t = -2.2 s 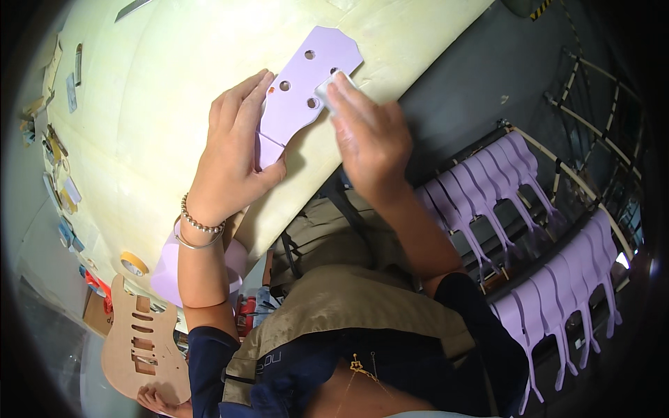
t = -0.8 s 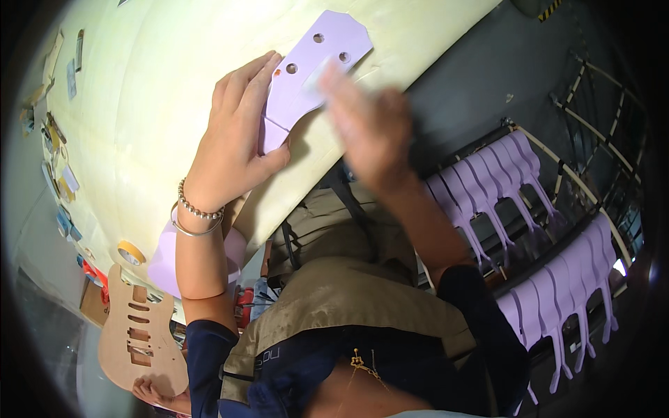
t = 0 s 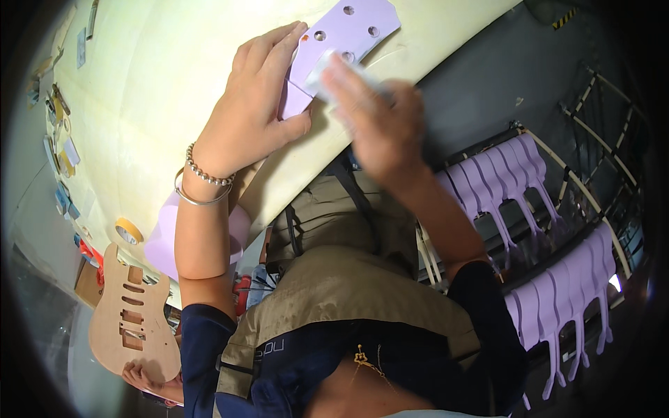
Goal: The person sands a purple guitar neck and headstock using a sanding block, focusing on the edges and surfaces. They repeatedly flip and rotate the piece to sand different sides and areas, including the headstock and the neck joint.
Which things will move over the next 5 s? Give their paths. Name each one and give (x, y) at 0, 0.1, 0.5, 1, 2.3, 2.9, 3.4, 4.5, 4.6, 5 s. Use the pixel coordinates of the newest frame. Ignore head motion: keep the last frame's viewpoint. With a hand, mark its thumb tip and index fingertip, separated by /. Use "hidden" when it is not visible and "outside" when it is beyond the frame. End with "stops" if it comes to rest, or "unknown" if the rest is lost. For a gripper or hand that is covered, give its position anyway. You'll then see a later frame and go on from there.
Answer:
purple ukulele: (295, 100) (298, 99) (295, 99) (297, 100) (286, 108) (299, 100) (237, 164) (225, 183) (226, 178) (226, 175)
small grey sanding block: (329, 73) (375, 43) (322, 73) (336, 59) (378, 30) (400, 11) (522, 1) outside outside outside
left hand: (299, 112)/(306, 29) (300, 112)/(307, 29) (299, 111)/(306, 28) (301, 112)/(307, 37) (298, 114)/(302, 32) (301, 116)/(299, 30) (448, 79)/(416, 11) (357, 42)/(340, 49) (354, 45)/(343, 51) (344, 49)/(338, 56)
right hand: (352, 99)/(344, 67) (358, 92)/(354, 57) (343, 106)/(336, 65) (338, 111)/(329, 69) (385, 58)/(377, 26) (411, 48)/(407, 21) (541, 13)/(509, 1) outside outside outside

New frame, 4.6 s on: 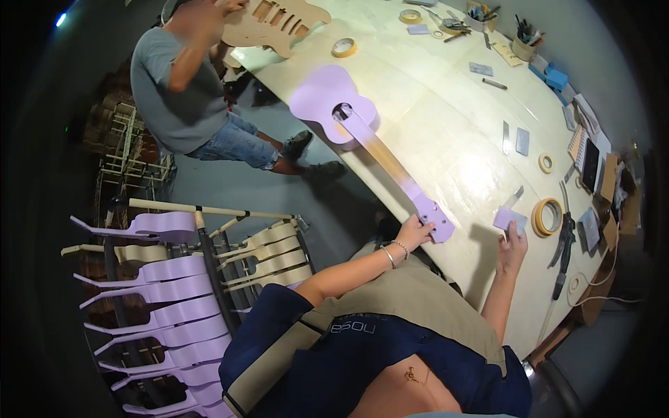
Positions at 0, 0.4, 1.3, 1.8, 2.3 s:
purple ukulele: (368, 138) (368, 137) (408, 130) (425, 126) (426, 128)
small grey sanding block: (509, 219) (517, 228) (491, 218) (441, 237) (449, 288)
left hand: (435, 222)/(431, 218) (433, 218)/(428, 215) (417, 221)/(415, 224) (434, 220)/(434, 226) (441, 212)/(442, 224)
right hand: (513, 221)/(512, 218) (520, 224)/(518, 214) (508, 207)/(490, 206) (459, 232)/(442, 226) (464, 283)/(458, 273)

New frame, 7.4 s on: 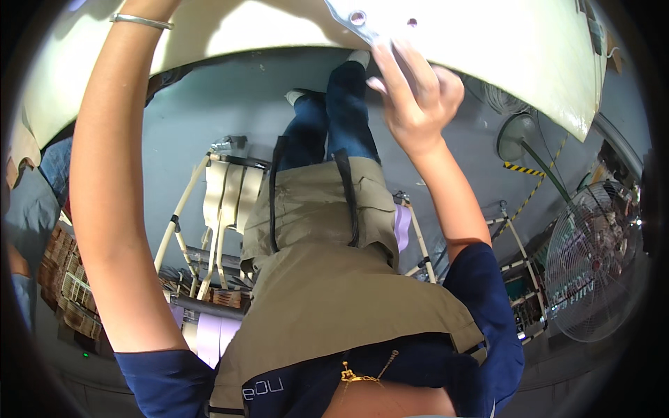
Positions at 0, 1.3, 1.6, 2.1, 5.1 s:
purple ukulele: (345, 8) outside outside outside hidden
small grey sanding block: (395, 54) (380, 28) (379, 22) (404, 75) (400, 47)
right hand: (367, 75)/(371, 46) (349, 49)/(339, 22) (339, 46)/(333, 17) (376, 93)/(376, 67) (368, 58)/(362, 37)

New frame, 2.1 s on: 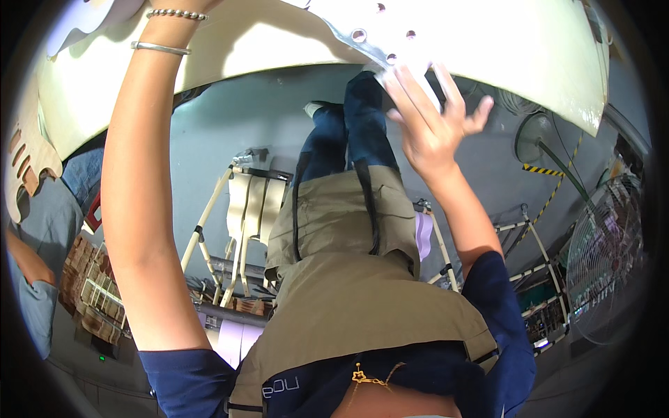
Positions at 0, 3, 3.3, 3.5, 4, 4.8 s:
small grey sanding block: (413, 88) (407, 61) (506, 139) (524, 156) (486, 142) (408, 85)
right hand: (388, 107)/(385, 81) (378, 73)/(371, 53) (489, 151)/(507, 127) (519, 170)/(541, 147) (483, 154)/(492, 126) (384, 100)/(388, 80)

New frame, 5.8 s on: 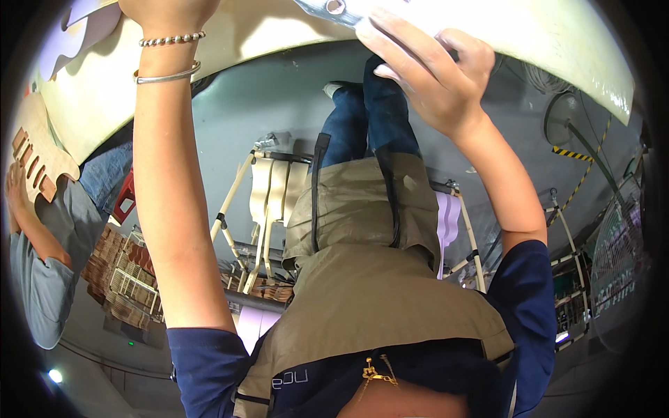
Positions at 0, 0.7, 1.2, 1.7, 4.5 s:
purple ukulele: (314, 5) (315, 7) (323, 7) (328, 6) hidden
small grey sanding block: (410, 29) (409, 34) (414, 53) (424, 57) (419, 47)
right hand: (384, 65)/(372, 35) (376, 60)/(364, 33) (385, 68)/(381, 43) (400, 72)/(397, 46) (385, 66)/(384, 43)

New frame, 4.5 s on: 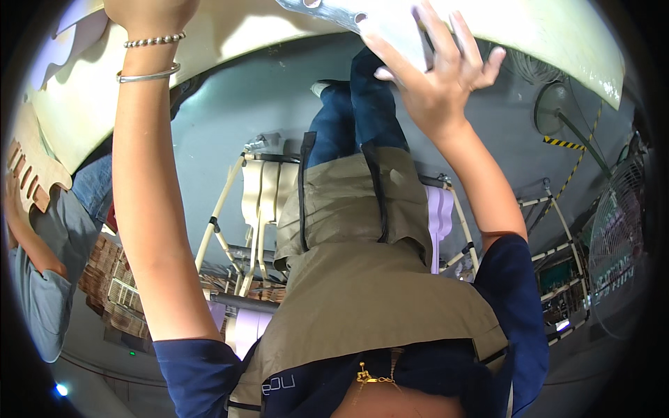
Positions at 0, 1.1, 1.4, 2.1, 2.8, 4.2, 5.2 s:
small grey sanding block: (399, 38) (516, 111) (535, 100) outside outside outside outside
right hand: (366, 59)/(363, 36) (523, 133)/(521, 97) (542, 132)/(531, 80) (429, 8)/outside (453, 0)/(507, 2) (445, 1)/outside (447, 3)/outside

